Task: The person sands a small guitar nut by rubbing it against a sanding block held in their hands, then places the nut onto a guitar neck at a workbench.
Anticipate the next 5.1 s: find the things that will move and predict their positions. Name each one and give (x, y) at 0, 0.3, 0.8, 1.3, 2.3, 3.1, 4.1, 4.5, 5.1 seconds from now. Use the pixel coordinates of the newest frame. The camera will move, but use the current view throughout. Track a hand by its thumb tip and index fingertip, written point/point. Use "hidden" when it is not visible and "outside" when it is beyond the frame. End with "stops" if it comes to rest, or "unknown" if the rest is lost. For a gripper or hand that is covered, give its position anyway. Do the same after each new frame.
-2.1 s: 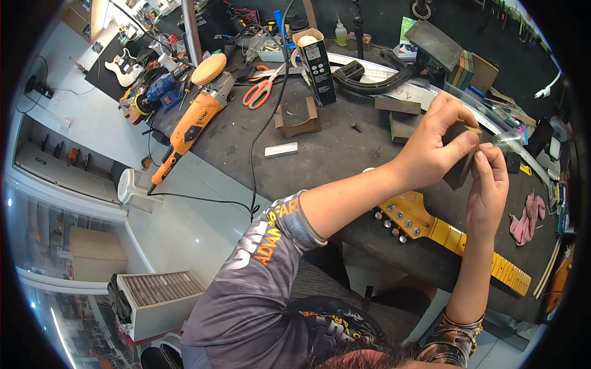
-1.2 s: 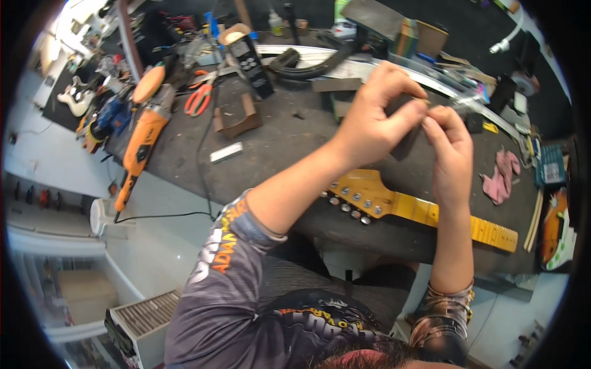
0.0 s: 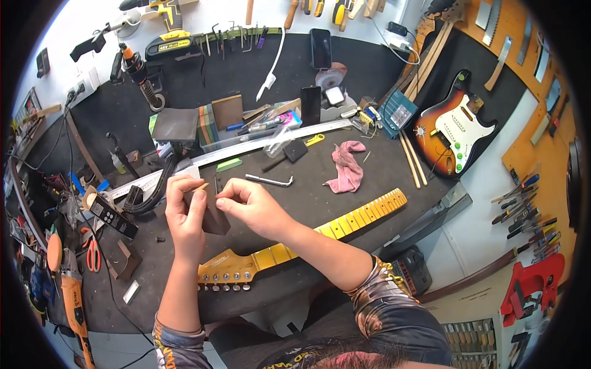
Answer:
dark sanding block: (211, 212) (211, 211) (218, 215) (213, 212) (212, 212) (208, 210) (182, 190) (197, 209) (211, 217)
small metal guitar nut piece: hidden hidden hidden (220, 190) hidden (220, 193) (221, 176) (222, 169) (224, 188)
left hand: (203, 192)/(202, 186) (202, 190)/(201, 184) (215, 195)/(213, 187) (213, 191)/(210, 184) (213, 187)/(207, 181) (202, 182)/(199, 176) (153, 169)/(170, 161) (193, 175)/(193, 177) (216, 185)/(211, 185)
right hand: (218, 198)/(221, 199) (217, 198)/(219, 199) (229, 181)/(226, 181) (224, 191)/(224, 192) (225, 190)/(223, 192) (223, 192)/(225, 194) (250, 161)/(250, 158) (227, 160)/(224, 165) (231, 181)/(221, 186)

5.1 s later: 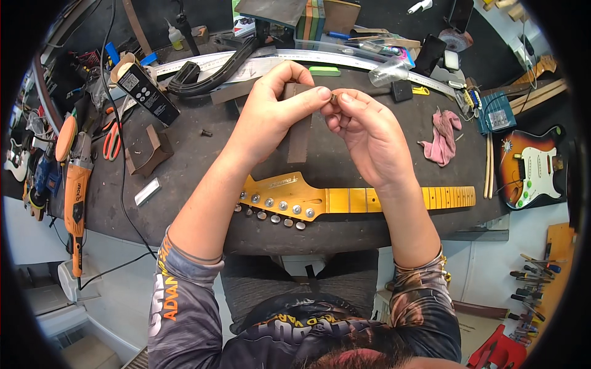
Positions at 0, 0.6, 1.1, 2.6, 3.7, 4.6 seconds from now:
dark sanding block: (298, 127) (301, 128) (301, 130) (300, 120) (313, 118) (312, 120)
small metal guitar nut piece: (333, 97) (333, 101) (343, 97) (339, 107) (332, 104) (364, 85)
left hand: (324, 89)/(313, 86) (325, 88)/(318, 88) (325, 89)/(317, 91) (334, 107)/(319, 87) (322, 94)/(323, 73) (322, 108)/(325, 76)
right hand: (349, 93)/(330, 93) (343, 101)/(327, 94) (343, 102)/(342, 89) (347, 106)/(335, 91) (340, 103)/(333, 98) (374, 89)/(359, 81)

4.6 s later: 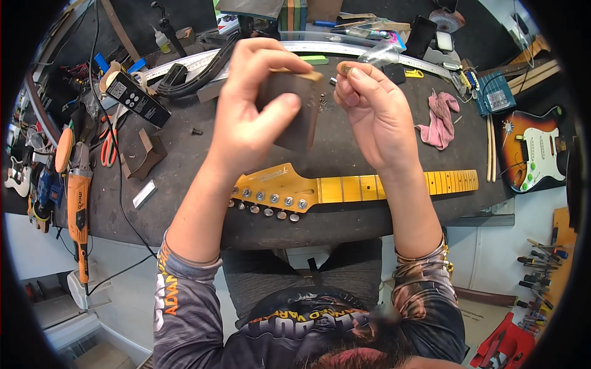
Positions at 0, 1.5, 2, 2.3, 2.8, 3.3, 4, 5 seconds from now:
dark sanding block: (293, 109) (278, 101) (273, 96) (274, 94) (284, 101) (289, 111) (283, 102) (287, 103)
small metal guitar nut piece: (345, 69) hidden hidden hidden hidden (324, 82) hidden hidden
left hand: (302, 95)/(302, 64) (278, 74)/(269, 47) (271, 70)/(261, 46) (269, 69)/(258, 44) (277, 73)/(262, 48) (293, 89)/(285, 62) (284, 75)/(271, 51) (277, 72)/(264, 50)
right hand: (356, 72)/(340, 65) (315, 95)/(307, 94) (315, 96)/(305, 95) (316, 96)/(305, 95) (318, 93)/(307, 93) (339, 80)/(325, 78) (324, 92)/(314, 89) (317, 98)/(307, 98)

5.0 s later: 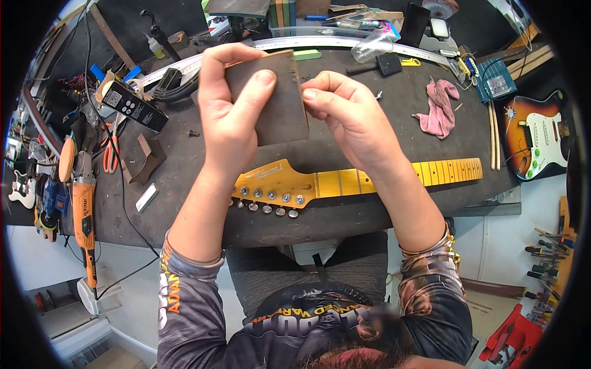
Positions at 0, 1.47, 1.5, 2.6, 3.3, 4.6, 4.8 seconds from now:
dark sanding block: (274, 100) (258, 87) (260, 89) (256, 98) (272, 108) (270, 113) (280, 104)
small metal guitar nut piece: hidden (299, 91) (298, 92) (310, 79) (312, 79) (320, 74) (314, 79)
left hand: (261, 70)/(248, 48) (238, 58)/(234, 42) (242, 59)/(236, 43) (260, 52)/(250, 50) (302, 82)/(274, 68) (254, 55)/(272, 60) (244, 54)/(271, 47)
right hand: (305, 92)/(296, 93) (309, 81)/(294, 87) (308, 82)/(294, 87) (326, 73)/(302, 79) (328, 73)/(314, 81) (324, 73)/(314, 65) (307, 87)/(295, 81)

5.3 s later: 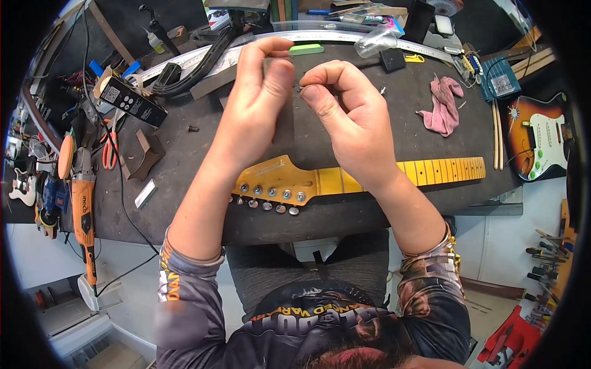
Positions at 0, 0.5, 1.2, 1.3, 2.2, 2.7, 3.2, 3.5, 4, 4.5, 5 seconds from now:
dark sanding block: (281, 106) (288, 84) (283, 116) (281, 116) (272, 103) (268, 99) (250, 72) (246, 81) (227, 59) (228, 63) (232, 62)
small metal guitar nut piece: (300, 89) (315, 77) (320, 84) (318, 82) (319, 74) (318, 81) (322, 88) (329, 107) (335, 127) stops
left hand: (283, 60)/(285, 47) (320, 106)/(306, 30) (311, 79)/(302, 68) (311, 77)/(302, 69) (301, 72)/(285, 61) (292, 62)/(280, 50) (280, 69)/(258, 18) (208, 34)/(224, 22) (167, 42)/(212, 28) (175, 39)/(220, 28) (180, 36)/(222, 27)
right hand: (309, 85)/(303, 82) (320, 75)/(311, 71) (332, 81)/(318, 71) (331, 79)/(315, 69) (329, 70)/(315, 70) (322, 75)/(313, 82) (339, 78)/(328, 81) (346, 120)/(346, 118) (335, 78)/(330, 71) (323, 86)/(322, 78) (326, 80)/(324, 73)

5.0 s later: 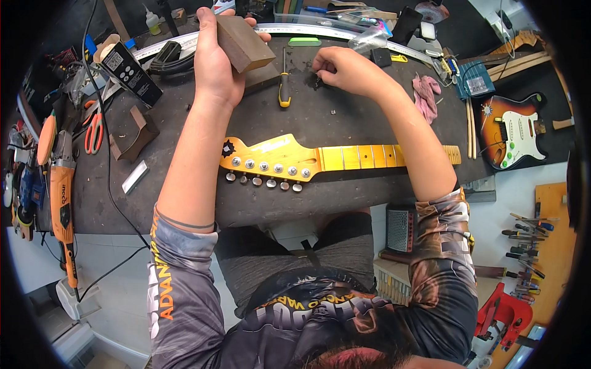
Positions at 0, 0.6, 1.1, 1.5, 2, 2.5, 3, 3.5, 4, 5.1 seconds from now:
dark sanding block: (244, 43) (244, 44) (251, 43) (259, 49) (263, 53) (262, 51) (264, 50) (265, 50) (259, 48) (260, 35)
pink cloth: (426, 97) (426, 97) (426, 97) (424, 93) (425, 97) (424, 92) (426, 92) (425, 89) (422, 91) (419, 111)
small dark metal part: (317, 76) (329, 72) hidden hidden hidden hidden hidden hidden hidden (420, 80)
left hand: (200, 9)/(237, 9) (199, 7)/(237, 10) (214, 6)/(250, 12) (222, 6)/(258, 12) (233, 9)/(265, 15) (236, 8)/(263, 14) unknown
right hand: (322, 71)/(320, 65) (332, 71)/(334, 68) (338, 85)/(340, 81) (413, 106)/(418, 105) (423, 124)/(414, 116) (411, 111)/(412, 108) (412, 105)/(413, 102) (410, 98)/(413, 98) (412, 109)/(414, 106) (420, 77)/(415, 77)

